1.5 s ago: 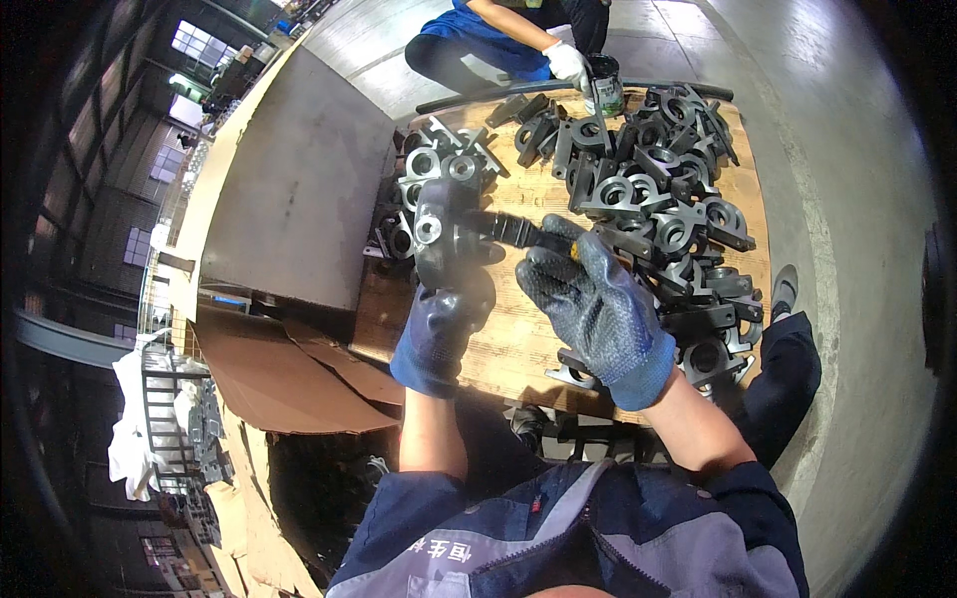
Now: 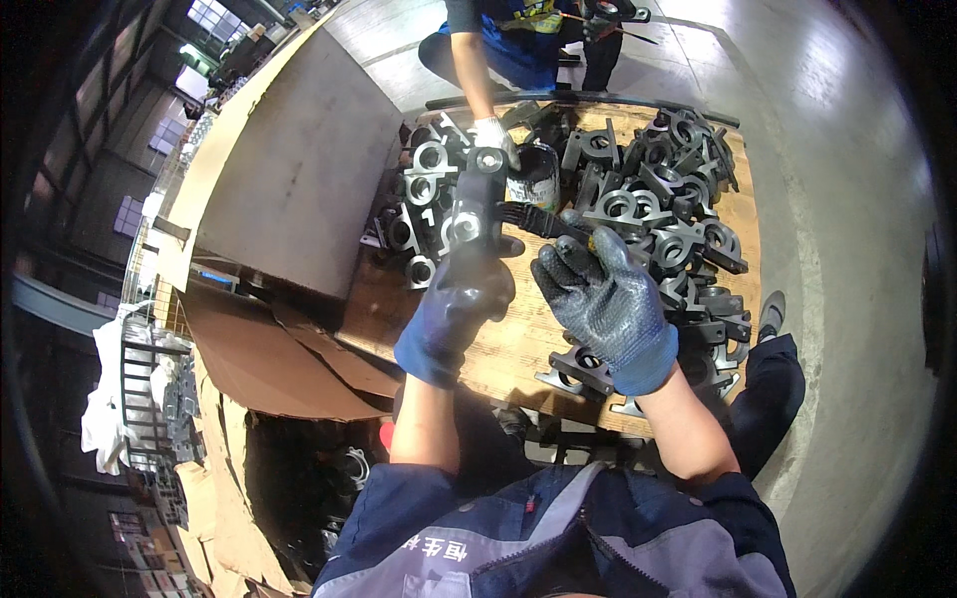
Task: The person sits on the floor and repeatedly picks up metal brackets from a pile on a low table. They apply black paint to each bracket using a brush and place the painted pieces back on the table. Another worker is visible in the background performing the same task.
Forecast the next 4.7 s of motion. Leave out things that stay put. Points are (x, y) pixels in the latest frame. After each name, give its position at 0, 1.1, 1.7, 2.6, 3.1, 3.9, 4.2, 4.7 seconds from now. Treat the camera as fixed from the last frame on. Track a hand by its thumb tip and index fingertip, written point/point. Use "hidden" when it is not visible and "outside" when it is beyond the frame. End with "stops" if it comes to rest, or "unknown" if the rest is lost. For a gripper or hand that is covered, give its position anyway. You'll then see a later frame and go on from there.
metal ring bracket: (476, 214) (492, 227) (497, 226) (493, 211) (576, 245) (629, 349) (618, 345) (605, 353)
yellow-handled paintbrush: (553, 227) (544, 268) (540, 272) (606, 243) (809, 316) (738, 349) (684, 338) (739, 305)
left hand: (499, 284)/(505, 258) (457, 265)/(436, 219) (463, 260)/(438, 219) (467, 246)/(429, 208) (564, 282)/(489, 213) (618, 390)/(596, 293) (613, 390)/(587, 283) (608, 399)/(580, 284)
right hand: (608, 239)/(578, 224) (542, 274)/(537, 250) (532, 275)/(522, 248) (637, 257)/(629, 230) (846, 351)/(834, 313) (791, 331)/(754, 302) (764, 321)/(732, 296) (737, 320)/(732, 282)

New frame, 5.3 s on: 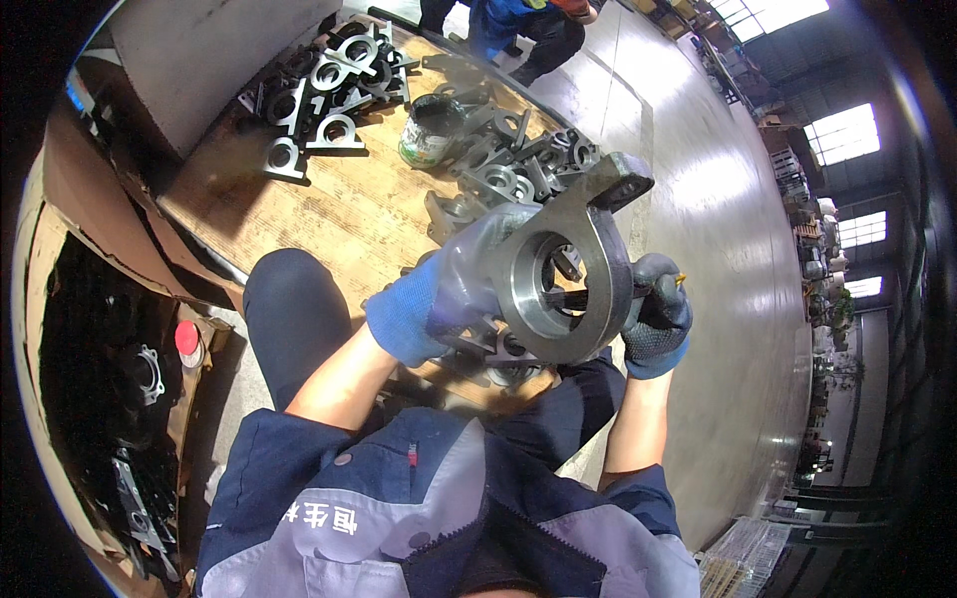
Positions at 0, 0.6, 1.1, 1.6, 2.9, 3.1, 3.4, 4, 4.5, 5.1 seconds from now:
metal ring bracket: (565, 269) (559, 253) (516, 190) (457, 241) (454, 218) stops
yellow-handled paintbrush: (639, 290) (634, 264) (630, 261) (618, 308) (614, 280) (605, 264) (601, 241) (591, 196) (595, 196) (555, 196)
metal ring bracket: (336, 133) (336, 133) (336, 133) (336, 133) (330, 146) (342, 134) (411, 92) (472, 120) (464, 130) (465, 124)
left hand: (541, 303)/(545, 227) (530, 301)/(539, 211) (512, 243)/(506, 206) (452, 279)/(448, 281) (350, 148)/(352, 151) (357, 142)/(358, 149) (424, 132)/(425, 115) (462, 199)/(466, 167) (456, 202)/(459, 173) (455, 191)/(464, 180)
right hand: (662, 287)/(632, 269) (649, 270)/(636, 243) (659, 287)/(651, 267) (629, 331)/(626, 313) (635, 296)/(627, 281) (622, 285)/(617, 270) (637, 269)/(627, 246) (644, 223)/(604, 187) (646, 206)/(594, 176) (603, 207)/(552, 173)

